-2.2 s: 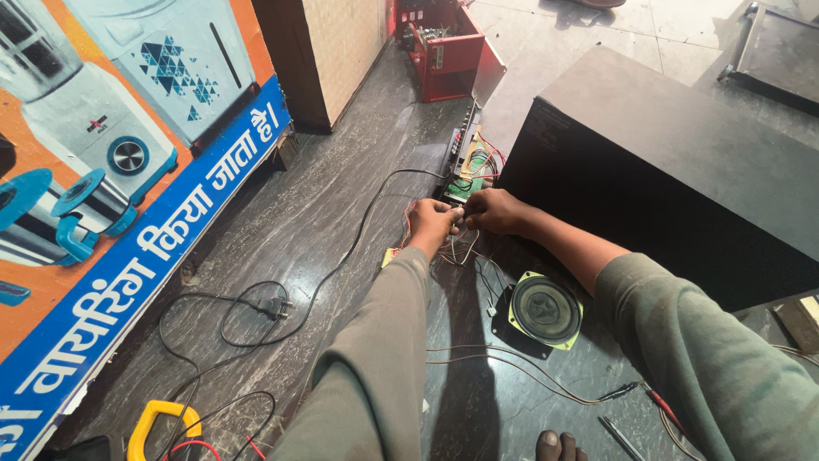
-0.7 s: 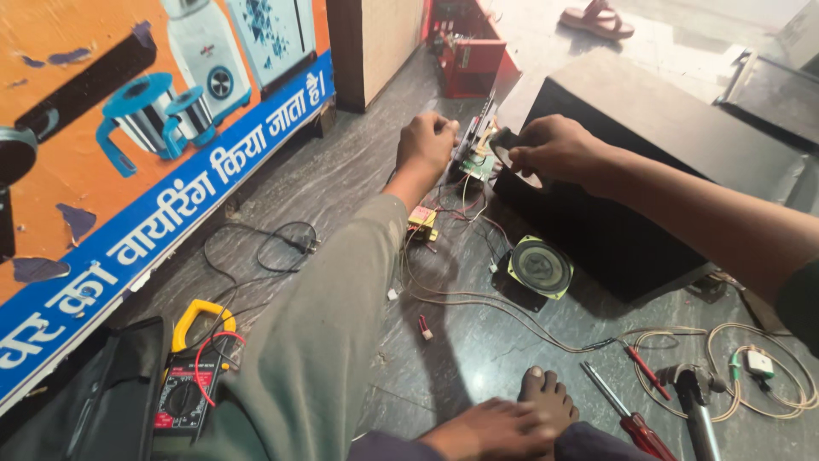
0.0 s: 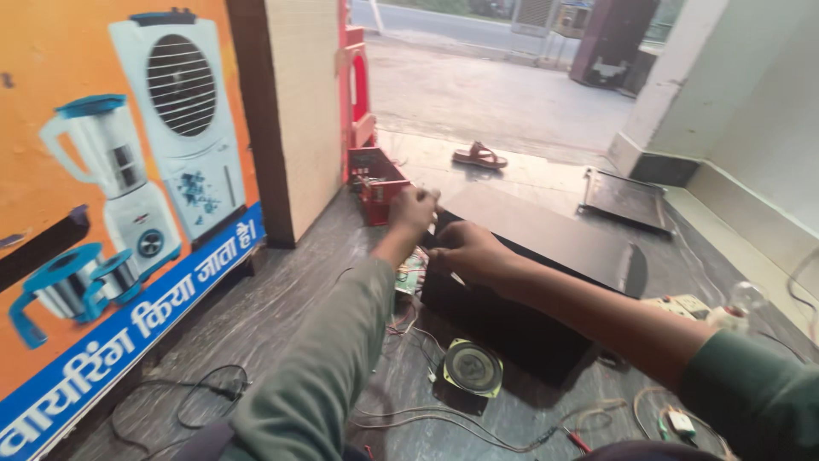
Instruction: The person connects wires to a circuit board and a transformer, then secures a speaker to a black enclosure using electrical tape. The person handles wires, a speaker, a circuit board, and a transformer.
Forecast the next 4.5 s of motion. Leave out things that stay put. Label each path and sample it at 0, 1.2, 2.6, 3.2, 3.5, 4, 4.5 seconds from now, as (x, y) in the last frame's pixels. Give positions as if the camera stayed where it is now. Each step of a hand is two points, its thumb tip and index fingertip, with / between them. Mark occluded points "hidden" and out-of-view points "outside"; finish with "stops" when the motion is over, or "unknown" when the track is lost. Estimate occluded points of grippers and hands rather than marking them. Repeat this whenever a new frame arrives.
black electrical tape roll: (447, 243) (406, 318) (396, 320) stops
bunch of thin wires: (407, 320) (393, 317) (392, 334) stops
left hand: (439, 188)/(438, 200) (400, 332)/(382, 310) (394, 343)/(383, 335) (387, 333)/(383, 330) stops
right hand: (428, 252)/(434, 254) (409, 321)/(409, 315) (398, 341)/(393, 322) stops

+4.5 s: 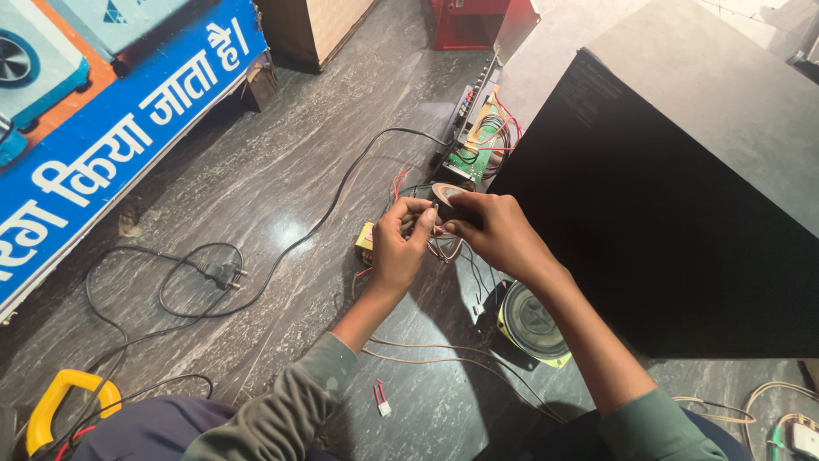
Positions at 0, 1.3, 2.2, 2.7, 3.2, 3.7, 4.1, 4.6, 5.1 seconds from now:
black electrical tape roll: (454, 201) (453, 205) (455, 204) (451, 212) (456, 209) (455, 191) (419, 184) (435, 193) (452, 204)
left hand: (433, 211)/(434, 209) (435, 222)/(435, 216) (439, 218)/(433, 217) (434, 205)/(427, 208) (436, 207)/(434, 205) (430, 220)/(397, 169) (433, 215)/(398, 162) (429, 195)/(422, 195) (434, 192)/(426, 194)
right hand: (446, 228)/(450, 199) (447, 231)/(444, 203) (448, 233)/(443, 206) (445, 230)/(445, 206) (459, 236)/(456, 187) (477, 147)/(440, 162) (444, 184)/(453, 149) (446, 212)/(444, 177) (456, 227)/(447, 197)

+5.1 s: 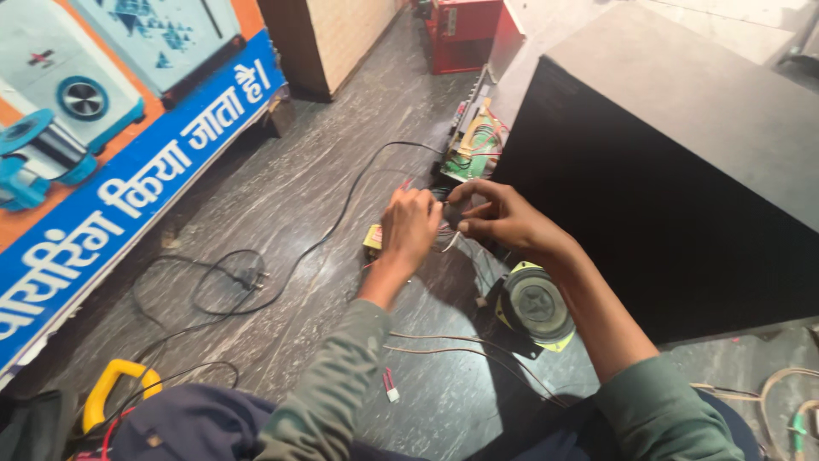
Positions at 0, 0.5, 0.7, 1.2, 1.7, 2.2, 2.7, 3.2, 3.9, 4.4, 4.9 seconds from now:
black electrical tape roll: (454, 210) (463, 199) (462, 208) (462, 212) (470, 216) (476, 203) (438, 194) (440, 220) (450, 218) (468, 231) (453, 208)
bunch of thin wires: (448, 237) (463, 233) (461, 231) (461, 235) (458, 238) (450, 245) (445, 238) (432, 248) (438, 235) (425, 225) (429, 227)
left hand: (439, 201)/(432, 204) (456, 229)/(452, 226) (460, 224)/(451, 226) (452, 207)/(444, 210) (454, 212)/(447, 214) (448, 237)/(421, 196) (439, 227)/(435, 210) (428, 216)/(426, 209) (437, 197)/(429, 202) (428, 195)/(436, 201) (425, 201)/(423, 204)
right hand: (459, 230)/(450, 204) (470, 171)/(461, 162) (462, 196)/(463, 184) (463, 220)/(457, 213) (465, 230)/(460, 208) (488, 150)/(451, 178) (447, 206)/(443, 181) (443, 210)/(451, 178) (449, 235)/(447, 221) (458, 215)/(455, 202) (454, 219)/(453, 200)

